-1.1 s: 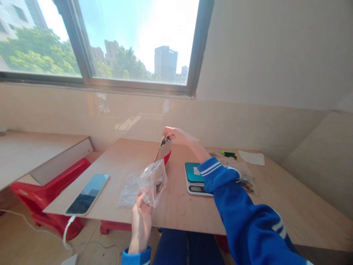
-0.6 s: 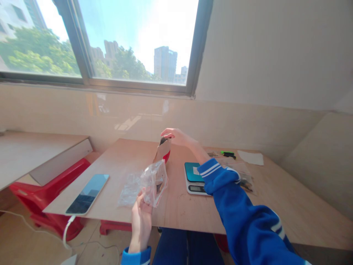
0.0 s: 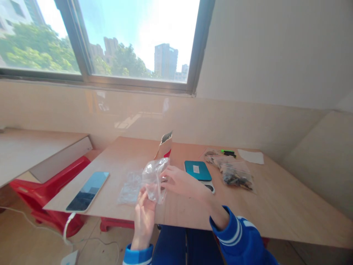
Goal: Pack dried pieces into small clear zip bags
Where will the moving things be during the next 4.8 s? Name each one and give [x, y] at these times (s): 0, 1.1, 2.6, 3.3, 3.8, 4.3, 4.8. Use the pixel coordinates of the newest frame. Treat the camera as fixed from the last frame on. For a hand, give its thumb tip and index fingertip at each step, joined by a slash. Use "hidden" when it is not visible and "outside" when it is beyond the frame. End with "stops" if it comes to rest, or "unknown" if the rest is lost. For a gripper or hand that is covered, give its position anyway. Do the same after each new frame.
clear zip bag of dried pieces: [155, 180] [161, 190] [194, 193] [211, 212] [197, 208] [195, 212] [192, 213]
right hand: [162, 182]/[160, 184] [169, 168]/[169, 168] [211, 193]/[205, 195] [225, 193]/[223, 198] [215, 194]/[214, 192] [199, 207]/[194, 190] [189, 219]/[186, 195]

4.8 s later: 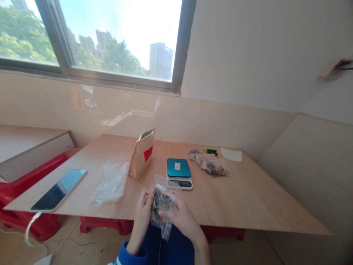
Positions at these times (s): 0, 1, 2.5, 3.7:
clear zip bag of dried pieces: [164, 206] [155, 200] [145, 195] hidden
handful of brown dried pieces: hidden [170, 192] [151, 138] [145, 133]
left hand: [156, 190]/[154, 198] [149, 190]/[155, 187] [136, 189]/[140, 186] unknown
right hand: [160, 212]/[160, 190] [164, 195]/[166, 189] [140, 131]/[142, 128] [162, 156]/[156, 155]

